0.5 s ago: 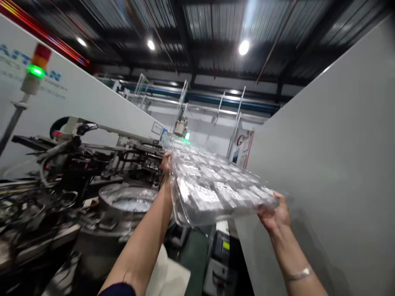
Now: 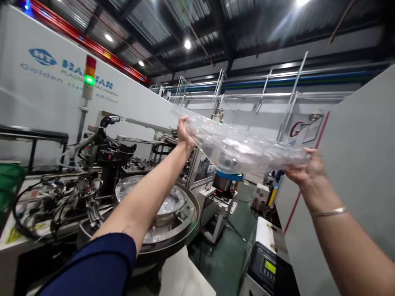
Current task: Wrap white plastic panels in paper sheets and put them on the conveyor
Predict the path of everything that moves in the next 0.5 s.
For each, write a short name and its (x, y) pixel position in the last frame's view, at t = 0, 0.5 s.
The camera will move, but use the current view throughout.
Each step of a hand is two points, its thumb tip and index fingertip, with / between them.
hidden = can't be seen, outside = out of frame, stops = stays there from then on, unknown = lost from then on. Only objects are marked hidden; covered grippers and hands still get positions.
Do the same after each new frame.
clear plastic compartment tray: (241, 148) (219, 136)
clear plastic compartment tray: (241, 153) (219, 138)
left hand: (188, 115)/(194, 119) (191, 123)/(192, 126)
right hand: (303, 151)/(297, 149) (242, 139)/(240, 140)

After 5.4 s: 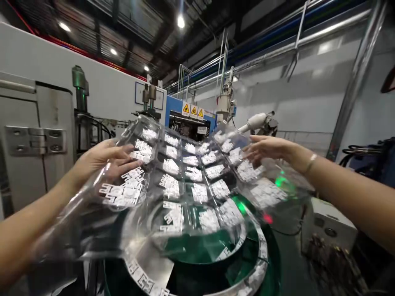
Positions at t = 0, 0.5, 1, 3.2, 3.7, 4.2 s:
clear plastic compartment tray: (188, 185) (191, 137) (193, 131) hidden hidden hidden
left hand: (128, 154)/(130, 140) (155, 176)/(139, 148) (149, 180)/(129, 154) unknown
right hand: (252, 149)/(248, 139) (232, 165)/(245, 147) (237, 167)/(252, 149) unknown

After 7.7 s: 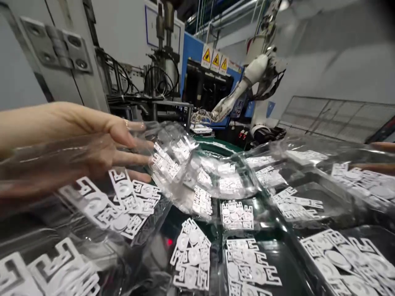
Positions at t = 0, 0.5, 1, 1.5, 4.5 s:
clear plastic compartment tray: hidden (230, 113) (238, 87) (239, 81) hidden

